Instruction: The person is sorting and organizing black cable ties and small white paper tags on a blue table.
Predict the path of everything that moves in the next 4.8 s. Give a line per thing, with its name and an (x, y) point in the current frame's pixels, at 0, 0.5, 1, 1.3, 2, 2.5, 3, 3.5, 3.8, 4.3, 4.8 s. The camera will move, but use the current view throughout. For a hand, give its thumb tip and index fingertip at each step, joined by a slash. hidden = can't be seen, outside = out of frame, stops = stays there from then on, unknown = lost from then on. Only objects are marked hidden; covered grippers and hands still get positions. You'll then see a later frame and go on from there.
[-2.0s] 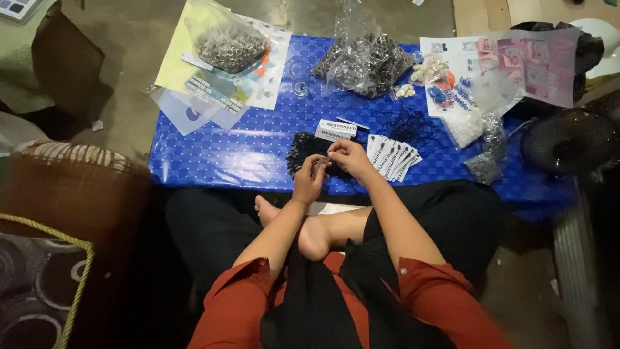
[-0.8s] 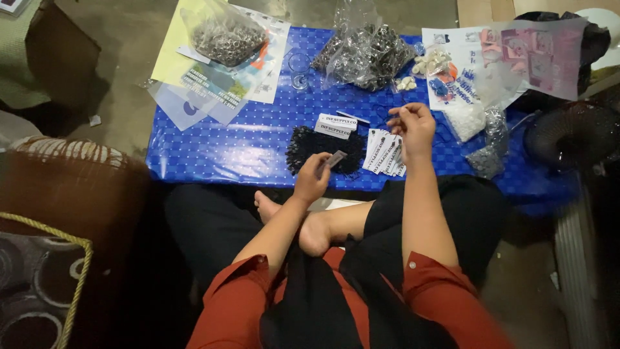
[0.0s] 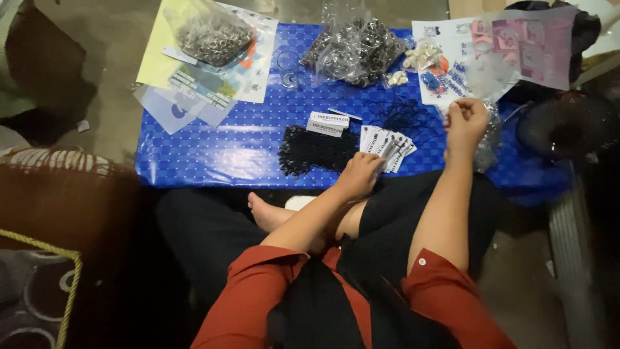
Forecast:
white paper tag: (387, 152) (380, 144) (375, 142) (377, 141) hidden hidden hidden hidden hidden hidden hidden
white paper tag: (325, 128) (325, 128) (325, 128) (325, 128) (325, 127) (314, 118) (325, 170) (323, 169) (323, 170) (327, 169) (320, 157)
black string tie: (445, 115) (425, 110) (424, 99) (410, 109) hidden hidden hidden hidden hidden hidden hidden
black string tie: hidden hidden hidden hidden hidden hidden (328, 157) (355, 123) (393, 113) (327, 141) (319, 152)
left hand: (375, 176)/(382, 162) (374, 173)/(382, 160) (372, 175)/(378, 159) (373, 171)/(379, 154) (309, 129)/(305, 110) (301, 121)/(302, 114) (318, 162)/(321, 155) (315, 163)/(317, 156) (314, 163)/(317, 157) (313, 160)/(321, 156) (308, 151)/(315, 147)
right hand: (452, 104)/(455, 103) (443, 95)/(447, 96) (437, 90)/(439, 86) (413, 108)/(413, 101) (393, 117)/(389, 113) (363, 132)/(358, 128) (335, 166)/(330, 162) (360, 123)/(356, 119) (410, 103)/(411, 99) (339, 131)/(338, 127) (323, 154)/(319, 153)

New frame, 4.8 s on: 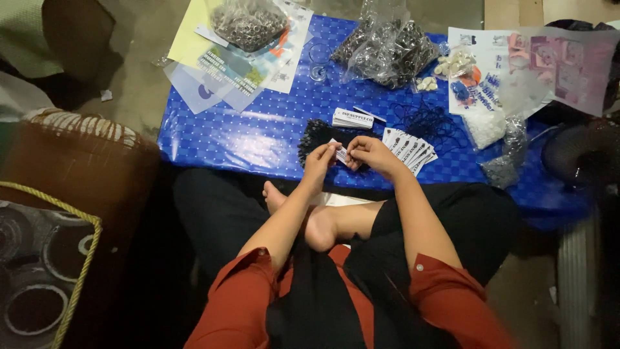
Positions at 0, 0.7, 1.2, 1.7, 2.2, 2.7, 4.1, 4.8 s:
white paper tag: (344, 155) (336, 151) (332, 148) (337, 165) (335, 164) (337, 167) (344, 171) (340, 166)
black string tie: (345, 150) (357, 140) (333, 145) (334, 148) (332, 150) (333, 149) (344, 152) (344, 146)
left hand: (331, 147)/(339, 145) (324, 145)/(329, 140) (330, 150)/(334, 144) (329, 151)/(335, 146) (330, 154)/(328, 138) (331, 157)/(334, 144) (339, 163)/(343, 145) (335, 157)/(335, 147)
right hand: (348, 153)/(344, 151) (365, 144)/(363, 137) (332, 153)/(333, 152) (335, 155)/(336, 152) (336, 154)/(335, 152) (338, 155)/(339, 154) (343, 152)/(347, 159) (346, 148)/(348, 149)

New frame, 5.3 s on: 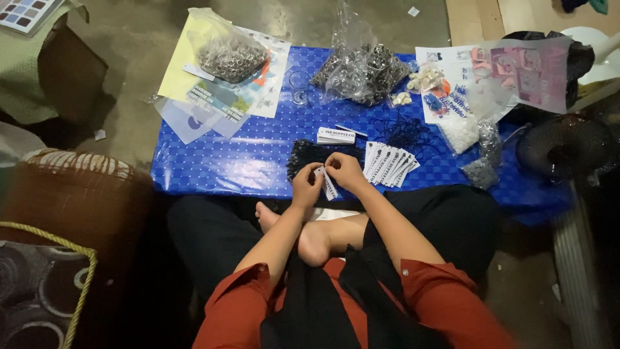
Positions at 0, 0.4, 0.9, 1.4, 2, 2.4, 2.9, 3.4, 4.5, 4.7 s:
black string tie: (325, 167) (324, 169) (323, 168) (322, 166) (323, 166) (322, 165) (323, 166) (326, 167) (337, 152) (353, 141)
right hand: (326, 170)/(325, 166) (326, 171)/(323, 169) (326, 172)/(323, 171) (327, 172)/(324, 170) (329, 169)/(325, 165) (324, 168)/(324, 169) (324, 170)/(326, 168) (326, 170)/(326, 164) (342, 147)/(345, 142) (363, 133)/(369, 128)

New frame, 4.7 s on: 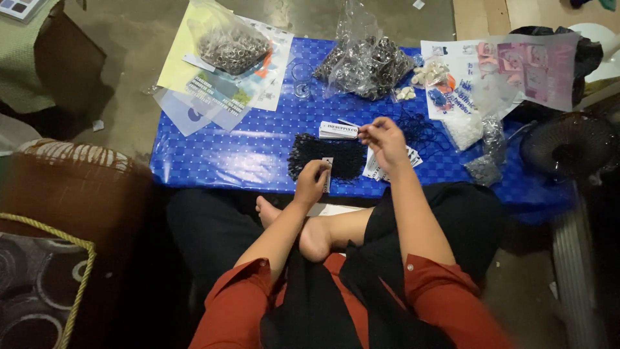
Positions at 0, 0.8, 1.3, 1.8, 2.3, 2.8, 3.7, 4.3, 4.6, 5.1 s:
white paper tag: (326, 174) (370, 166) (384, 157) (378, 151) (377, 150) hidden hidden hidden hidden hidden
white paper tag: (339, 128) (339, 128) (339, 128) (339, 128) (339, 128) (339, 128) (336, 130) (294, 155) (295, 154) (303, 151)
black string tie: (356, 136) (424, 117) (422, 115) (423, 111) (402, 118) hidden hidden hidden hidden hidden
black string tie: hidden hidden hidden hidden hidden hidden hidden hidden (314, 182) (324, 163)
left hand: (327, 170)/(329, 167) (357, 186)/(364, 176) (373, 183)/(380, 170) (373, 186)/(380, 170) (374, 184)/(381, 169) (329, 165)/(335, 158) (302, 165)/(308, 164) (291, 157)/(290, 169) (293, 156)/(292, 162) (304, 165)/(311, 158)
right hand: (367, 128)/(374, 123) (439, 109)/(446, 110) (434, 109)/(441, 110) (431, 108)/(438, 108) (399, 118)/(406, 109) (359, 138)/(355, 134) (351, 137)/(349, 137) (315, 172)/(323, 174) (314, 189)/(319, 183) (322, 165)/(325, 165)

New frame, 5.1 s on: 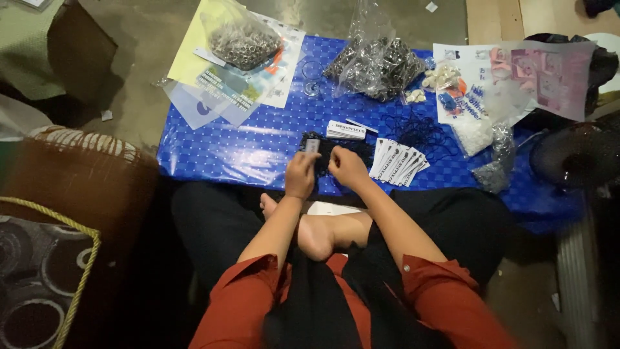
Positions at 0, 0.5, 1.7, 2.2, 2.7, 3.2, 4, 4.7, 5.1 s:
white paper tag: (311, 147) (319, 149) (319, 150) (320, 150) (319, 151) (324, 160) stops
black string tie: (331, 160) (324, 158) (355, 142) (327, 159) (329, 156) (331, 150) (332, 152) (348, 143) (381, 128)
left hand: (311, 161)/(320, 155) (324, 164)/(323, 158) (327, 163)/(325, 163) (327, 162)/(324, 161) (324, 162)/(324, 162) (325, 166)/(324, 148) stops
right hand: (330, 163)/(333, 162) (326, 163)/(324, 160) (380, 125)/(379, 125) (332, 161)/(326, 156) (330, 154)/(331, 153) (333, 152)/(333, 151) (333, 153)/(331, 152) (352, 137)/(354, 133) (384, 120)/(388, 118)

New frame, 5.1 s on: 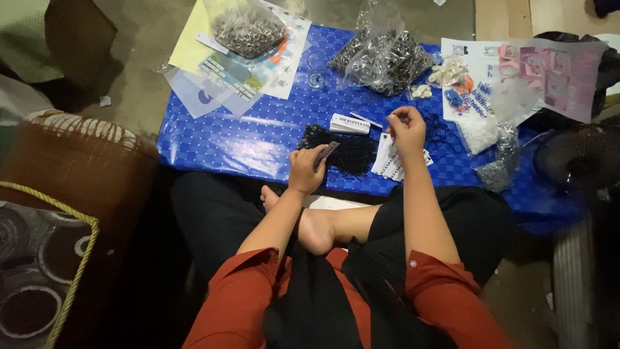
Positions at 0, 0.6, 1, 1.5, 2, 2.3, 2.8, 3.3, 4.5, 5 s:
white paper tag: (327, 152) (348, 156) (369, 162) (396, 161) (388, 152) (388, 149) (384, 154) (384, 154) (384, 154) hidden
white paper tag: (351, 123) (351, 123) (351, 123) (351, 123) (351, 123) (351, 123) (351, 123) (353, 123) (331, 123) (304, 129)
black string tie: (387, 124) (414, 118) (447, 118) (454, 121) (443, 118) (438, 112) (420, 119) hidden hidden hidden
left hand: (323, 161)/(326, 147) (330, 167)/(337, 158) (353, 178)/(361, 171) (383, 185)/(390, 176) (382, 187)/(392, 172) (382, 186)/(390, 171) (369, 159)/(376, 150) (335, 131)/(338, 130) (319, 134)/(318, 130) (298, 149)/(302, 145)
right hand: (390, 115)/(394, 113) (427, 106)/(432, 105) (458, 105)/(462, 104) (473, 109)/(479, 110) (460, 106)/(463, 106) (441, 109)/(451, 99) (421, 121)/(422, 114) (422, 123)/(425, 115) (417, 126)/(418, 120) (373, 135)/(368, 133)

